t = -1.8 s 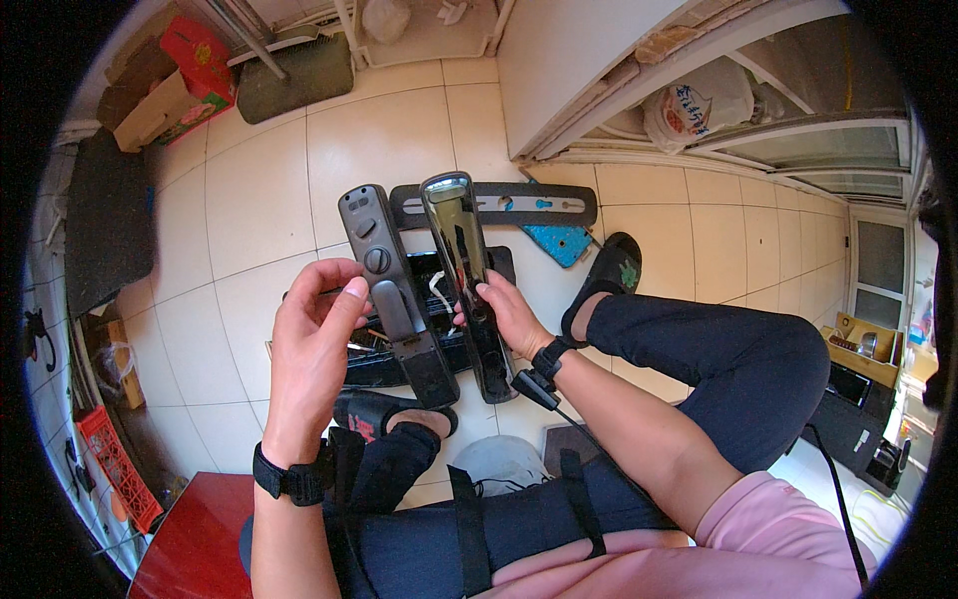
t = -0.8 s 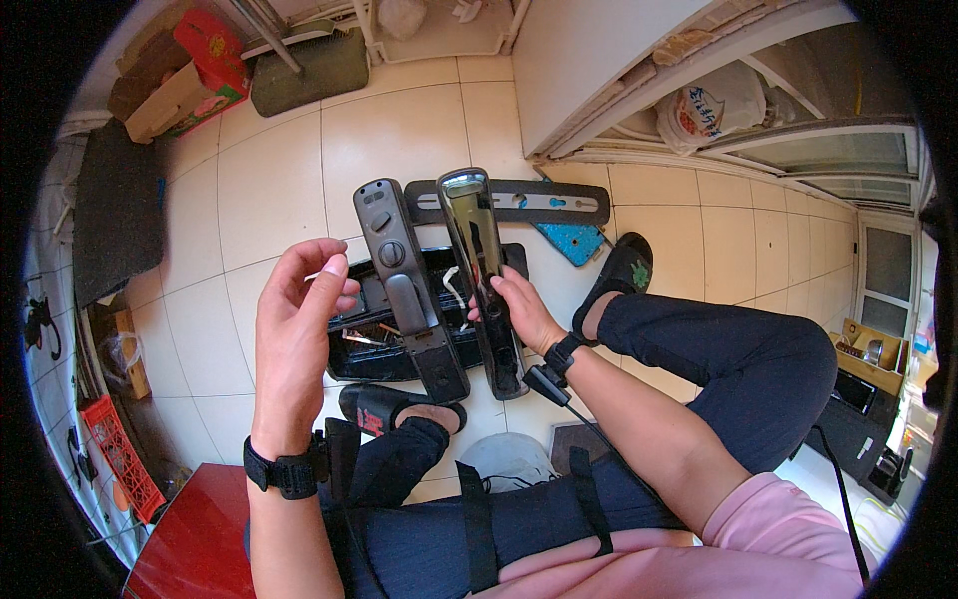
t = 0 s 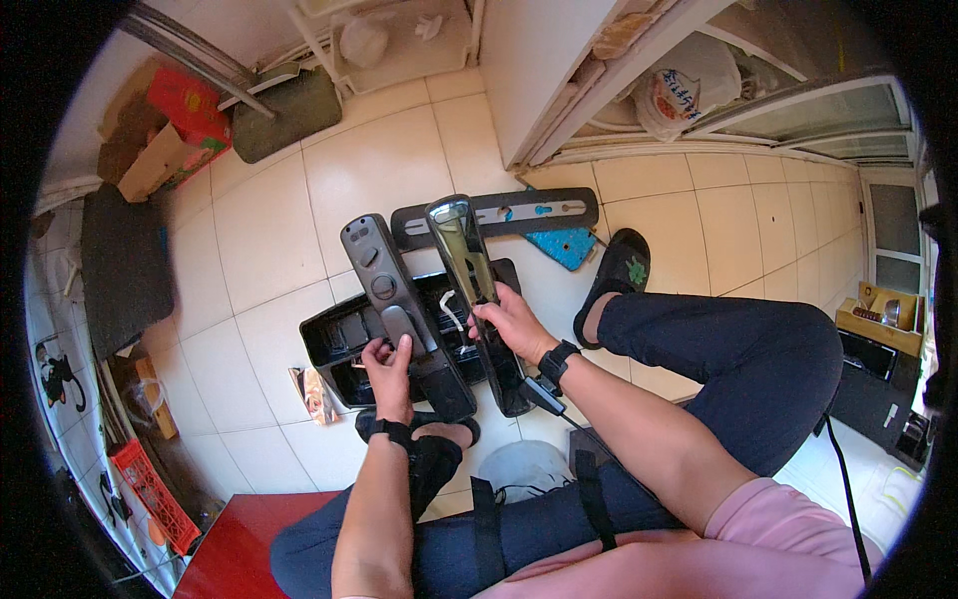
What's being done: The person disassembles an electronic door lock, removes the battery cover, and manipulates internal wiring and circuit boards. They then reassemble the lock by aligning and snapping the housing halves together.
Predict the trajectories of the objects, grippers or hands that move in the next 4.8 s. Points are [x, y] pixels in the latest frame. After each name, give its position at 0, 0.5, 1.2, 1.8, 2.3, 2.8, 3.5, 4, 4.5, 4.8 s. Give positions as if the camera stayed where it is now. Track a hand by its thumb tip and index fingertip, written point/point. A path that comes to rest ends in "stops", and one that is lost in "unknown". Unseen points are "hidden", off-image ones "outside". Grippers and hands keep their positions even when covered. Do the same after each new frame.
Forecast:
gray lock panel with knobs and handle: [403, 319] [409, 321] [392, 337] [388, 342] [385, 346] [384, 344] [381, 342] [383, 338] [396, 331] [407, 327]
left hand: [402, 338]/[383, 338] [394, 342]/[421, 337] [380, 362]/[409, 353] [376, 359]/[417, 371] [372, 359]/[411, 370] [374, 355]/[413, 368] [372, 355]/[412, 366] [377, 351]/[422, 367] [384, 353]/[413, 351] [404, 359]/[419, 362]
right hand: [477, 305]/[471, 299] [489, 286]/[470, 298] [481, 285]/[466, 292] [477, 284]/[464, 293] [477, 284]/[465, 288] [477, 281]/[464, 290] [476, 280]/[464, 290] [474, 277]/[464, 288] [491, 270]/[468, 287] [490, 273]/[466, 291]

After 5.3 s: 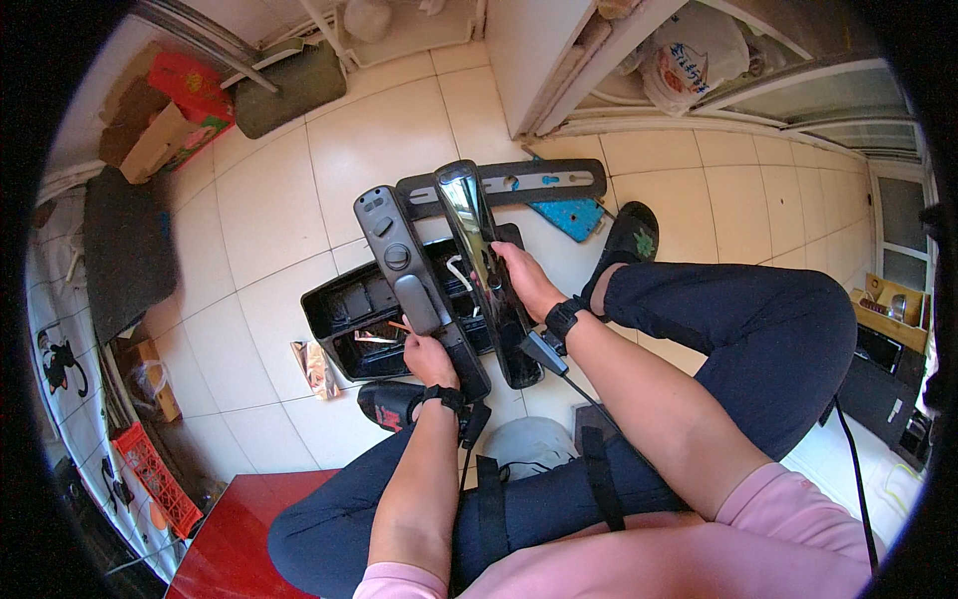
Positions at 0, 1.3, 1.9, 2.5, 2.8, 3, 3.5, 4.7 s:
left hand: [407, 317]/[430, 329] [403, 326]/[386, 313] [440, 313]/[400, 286] [447, 310]/[405, 287] [446, 309]/[405, 287] [443, 314]/[406, 288] [442, 312]/[405, 284] [141, 343]/[174, 334]
right hand: [497, 242]/[474, 259] [491, 245]/[479, 256] [484, 248]/[478, 257] [447, 396]/[469, 364] [443, 372]/[478, 323] [437, 372]/[473, 325] [439, 371]/[471, 324] [525, 241]/[523, 263]

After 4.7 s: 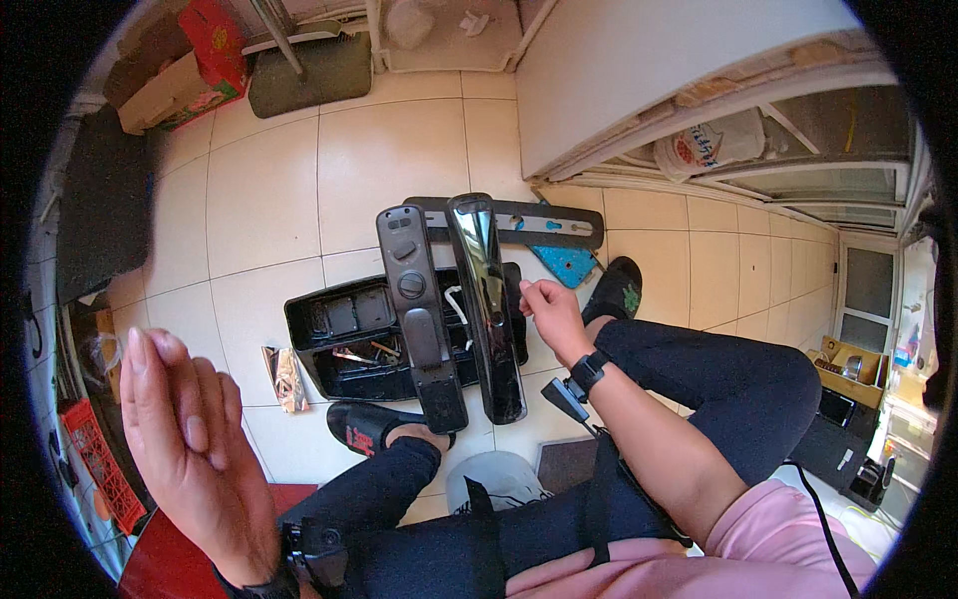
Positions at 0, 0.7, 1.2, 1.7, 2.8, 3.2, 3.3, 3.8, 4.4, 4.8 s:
glossy black keypad lock panel: [488, 305] [489, 306] [490, 312] [501, 317] [491, 339] [494, 339] [494, 339] [491, 338] stops
left hand: [125, 343]/[171, 340] [152, 342]/[197, 348] [335, 316]/[358, 322] [425, 346]/[425, 305] [453, 353]/[434, 292] [456, 361]/[441, 295] [455, 360]/[440, 295] [451, 360]/[439, 295] [449, 364]/[445, 308] [455, 366]/[447, 311]
right hand: [525, 283]/[519, 303] [523, 285]/[483, 309] [510, 324]/[483, 324] [491, 371]/[494, 319] [504, 357]/[486, 354] [528, 336]/[489, 351] [532, 334]/[487, 349] [533, 332]/[481, 344] [520, 339]/[481, 347] [517, 336]/[481, 346]

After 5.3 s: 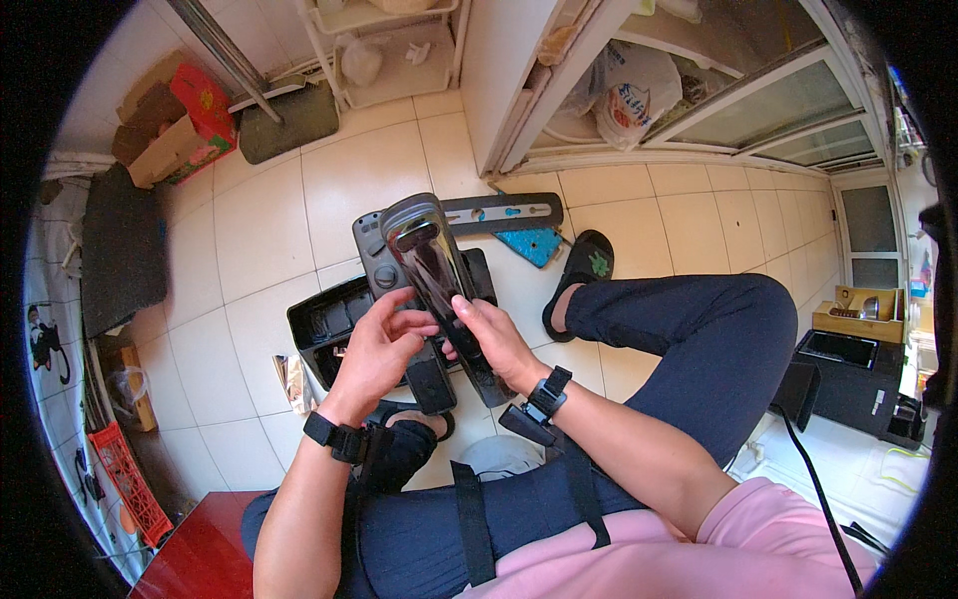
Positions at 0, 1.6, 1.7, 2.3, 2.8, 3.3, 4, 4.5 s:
left hand: [418, 340]/[413, 293] [378, 289]/[373, 236] [378, 289]/[373, 235] [411, 325]/[412, 292] [447, 345]/[450, 334] [450, 361]/[445, 306] [451, 361]/[445, 305] [456, 357]/[446, 296]
right hand: [460, 296]/[449, 323] [475, 295]/[440, 332] [475, 294]/[439, 330] [455, 303]/[442, 314] [462, 294]/[439, 318] [463, 292]/[429, 315] [455, 300]/[443, 314] [465, 289]/[459, 312]

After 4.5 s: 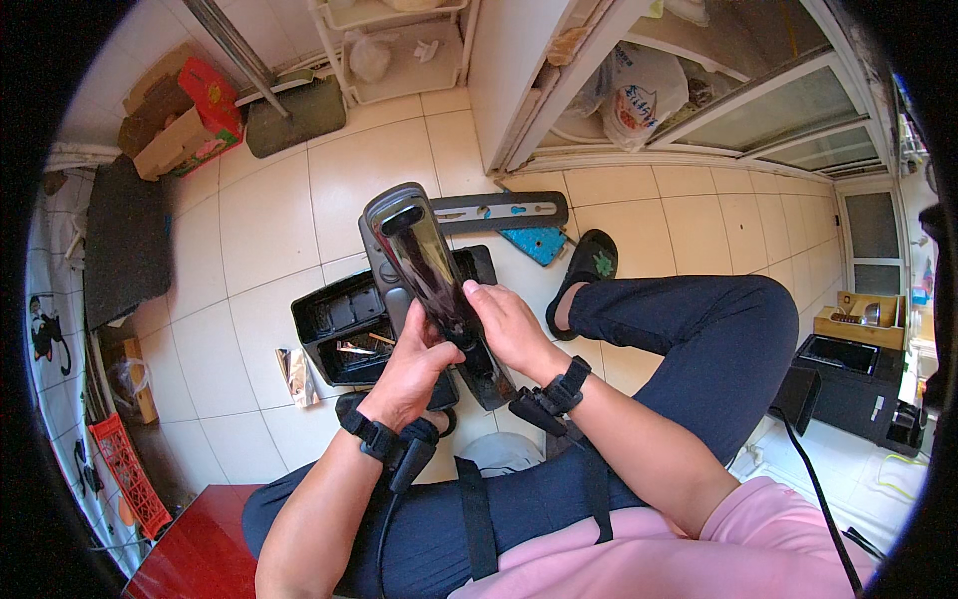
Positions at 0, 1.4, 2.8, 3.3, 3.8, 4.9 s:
right hand: [471, 285]/[464, 308] [466, 284]/[463, 308] [468, 280]/[460, 309] [466, 283]/[457, 309] [452, 328]/[441, 306] [461, 304]/[444, 297]

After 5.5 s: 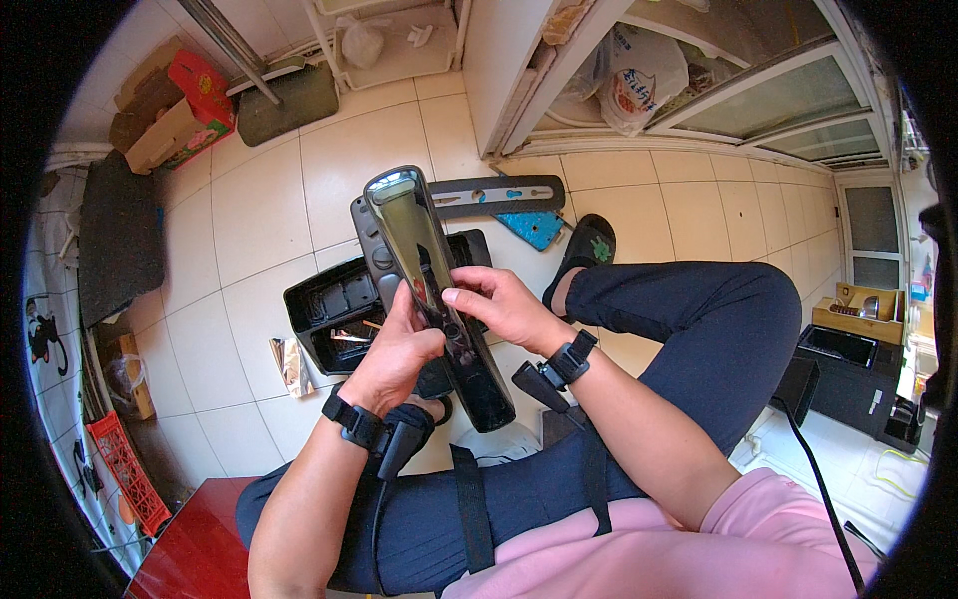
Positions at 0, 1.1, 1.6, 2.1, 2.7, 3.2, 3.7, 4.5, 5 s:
glossy black keypad lock panel: [439, 299] [451, 298] [454, 275] stops
left hand: [445, 340]/[441, 275] [440, 329]/[442, 273] [376, 324]/[378, 316] [395, 359]/[384, 349] [412, 325]/[409, 322] [401, 310]/[407, 311] [400, 304]/[408, 307] [398, 307]/[406, 311] [396, 312]/[399, 313]
right hand: [447, 294]/[435, 286] [440, 324]/[461, 275] [445, 287]/[465, 250] [437, 282]/[456, 250] [446, 294]/[467, 267] [459, 280]/[470, 257] [452, 383]/[444, 367] [425, 400]/[425, 394] [413, 384]/[405, 379]

